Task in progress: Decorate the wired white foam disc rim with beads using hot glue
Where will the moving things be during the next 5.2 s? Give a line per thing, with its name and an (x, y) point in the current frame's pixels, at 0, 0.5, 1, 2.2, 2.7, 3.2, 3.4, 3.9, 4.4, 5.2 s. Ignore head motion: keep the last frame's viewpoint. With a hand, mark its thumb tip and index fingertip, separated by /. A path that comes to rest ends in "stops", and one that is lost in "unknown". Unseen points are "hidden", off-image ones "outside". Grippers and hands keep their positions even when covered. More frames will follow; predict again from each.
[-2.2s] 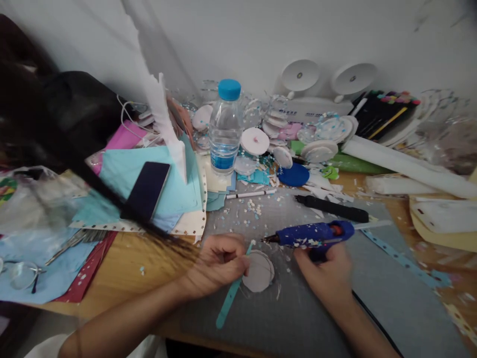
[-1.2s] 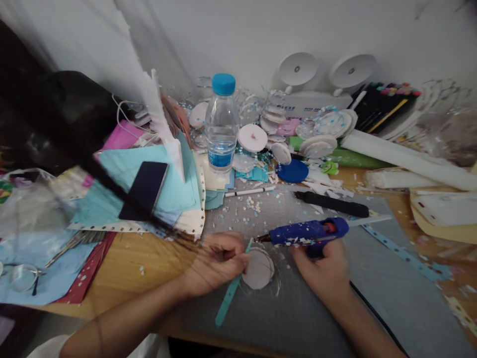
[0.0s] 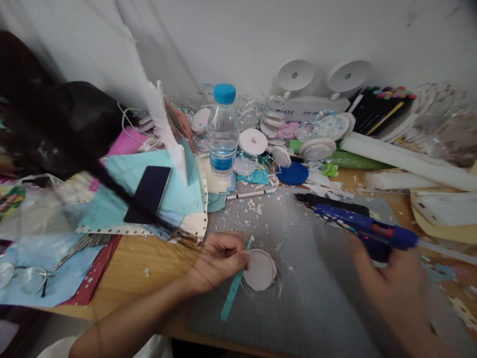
blue hot glue gun: (369, 230) (378, 255) stops
teal tweezers: (237, 278) (239, 275) (243, 278) (320, 222) (325, 225) (323, 239) (318, 246) (316, 252) (318, 260) (318, 262)
white foam disc with wire loops: (259, 270) (259, 270) (259, 270) (259, 270) (258, 282) (255, 259) (255, 263) (254, 265) (255, 268) (254, 269)
tiny pale bead: (252, 239) (252, 236) (251, 236) (278, 228) (282, 230) (278, 246) (273, 250) (271, 252) (271, 254) (270, 256)
left hand: (251, 253)/(242, 273) (251, 251)/(244, 270) (252, 251)/(251, 271) (257, 245)/(263, 238) (268, 289)/(268, 265) (262, 253)/(254, 244) (262, 258)/(256, 247) (263, 262)/(255, 248) (267, 264)/(263, 259) (267, 261)/(262, 261)
right hand: (349, 235)/(358, 233) (358, 262)/(371, 269) unknown

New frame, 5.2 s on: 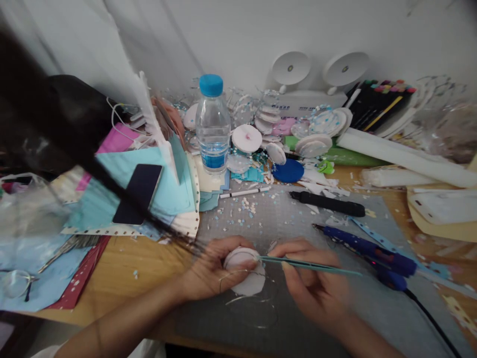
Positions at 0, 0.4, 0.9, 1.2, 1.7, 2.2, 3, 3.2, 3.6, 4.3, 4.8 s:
teal tweezers: (309, 266) (307, 269) (308, 278) (303, 304) (311, 290) (310, 256) (314, 246) (317, 240) (321, 229) (320, 231) (287, 245)
white foam disc with wire loops: (244, 271) (243, 271) (244, 275) (242, 274) (242, 277) (243, 277) (238, 274) (238, 276) (238, 275) (239, 248) (197, 204)
left hand: (257, 263)/(254, 263) (255, 264)/(254, 263) (257, 268)/(255, 268) (256, 267)/(253, 269) (254, 271)/(252, 268) (257, 270)/(252, 269) (255, 261)/(247, 264) (256, 265)/(248, 266) (254, 264)/(249, 263) (244, 244)/(237, 221) (196, 192)/(203, 182)
right hand: (284, 268)/(287, 264) (283, 266)/(278, 275) (285, 269)/(275, 277) (287, 292)/(277, 287) (289, 278)/(281, 276) (294, 260)/(294, 254) (299, 249)/(299, 243) unknown

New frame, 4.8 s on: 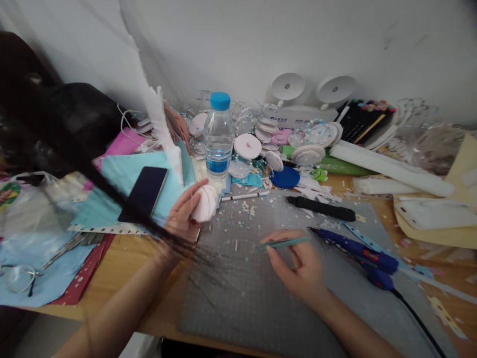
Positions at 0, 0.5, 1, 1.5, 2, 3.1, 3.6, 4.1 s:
teal tweezers: (285, 244) (278, 244) (269, 242) (287, 239) (276, 240) (285, 252) stops
white foam disc with wire loops: (204, 203) (229, 250) (248, 274) (233, 278) stops
left hand: (203, 193)/(208, 184) (226, 220)/(239, 232) (247, 257)/(255, 256) (243, 246)/(257, 249) (229, 223)/(231, 236) (243, 236)/(246, 239) (242, 237)/(244, 241) (243, 238)/(244, 243)
right hand: (272, 251)/(274, 243) (266, 240)/(266, 242) (260, 239)/(256, 241) (272, 235)/(273, 238) (266, 235)/(264, 238) (276, 254)/(285, 254) (277, 250)/(288, 248) (277, 249)/(287, 250)

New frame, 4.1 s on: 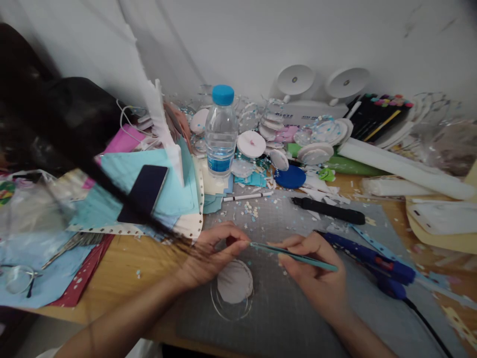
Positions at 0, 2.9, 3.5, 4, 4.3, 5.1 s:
blue hot glue gun: (371, 261) hidden (313, 229) (312, 241) (308, 242) (307, 243)
teal tweezers: (294, 256) (220, 261) (223, 266) (225, 282) stops
tiny light blue bead: (250, 244) (233, 224) (240, 225) (249, 240) stops
left hand: (246, 243)/(247, 247) (231, 233)/(227, 252) (236, 240)/(228, 261) (243, 259)/(221, 273) (245, 261)/(220, 275) (245, 263)/(220, 275)

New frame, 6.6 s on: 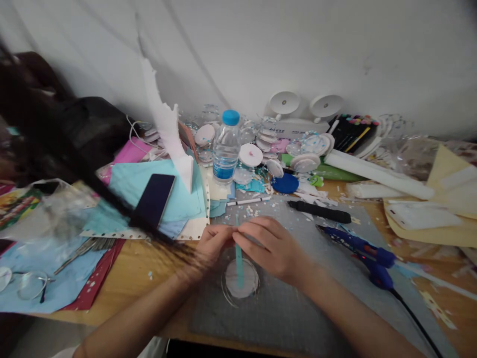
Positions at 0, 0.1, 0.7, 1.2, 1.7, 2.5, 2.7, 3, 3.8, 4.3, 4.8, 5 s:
teal tweezers: (239, 261) (244, 263) (307, 222) (315, 222) (313, 232) (305, 247) (306, 250) (306, 253) (310, 257) (306, 240) (303, 237) (300, 237)
white foam disc with wire loops: (241, 277) (241, 277) (242, 284) (241, 282) (252, 258) (252, 264) stops
tiny light blue bead: hidden hidden (272, 223) (281, 223) (274, 239) (268, 247) (268, 247) (268, 247) (269, 244) hidden hidden hidden
left hand: (239, 226)/(229, 247) (241, 226)/(230, 250) (249, 273)/(250, 259) (254, 278)/(250, 267) (254, 245)/(247, 243) (256, 250)/(248, 244) stops
right hand: (243, 243)/(235, 240) (245, 245)/(239, 247) (296, 221)/(298, 222) (301, 222)/(304, 224) (302, 231)/(305, 235) (286, 250)/(290, 248) (287, 254)/(291, 249) (288, 256)/(290, 253) (289, 257)/(290, 248) (293, 241)/(296, 240) (291, 237)/(293, 239) (287, 238)/(289, 240)

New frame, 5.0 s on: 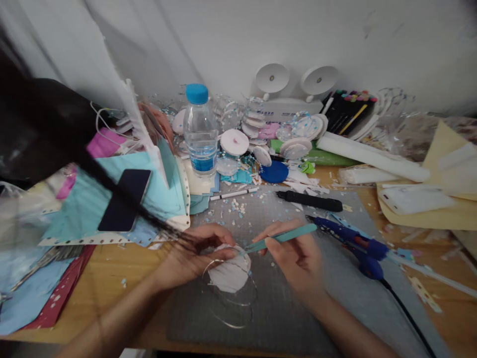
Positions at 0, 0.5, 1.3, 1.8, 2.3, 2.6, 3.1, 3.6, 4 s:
teal tweezers: (282, 239) (281, 240) (288, 217) (265, 230) (258, 238) (259, 245) (262, 245) (261, 248) (259, 250)
white foam disc with wire loops: (230, 268) (229, 270) (229, 286) (230, 282) stops
left hand: (234, 254)/(231, 249) (235, 254)/(231, 249) (242, 269)/(255, 272) (233, 243)/(236, 240) (227, 246)/(220, 246) (223, 252)/(218, 253) (225, 244)/(220, 248) (223, 234)/(220, 240) (222, 234)/(215, 240)
right hand: (269, 240)/(270, 244) (265, 244)/(265, 244) (278, 221)/(279, 217) (262, 236)/(261, 230) (253, 247)/(252, 237) (252, 256)/(255, 245) (252, 255)/(257, 246) (249, 255)/(254, 249) (248, 256)/(252, 251)

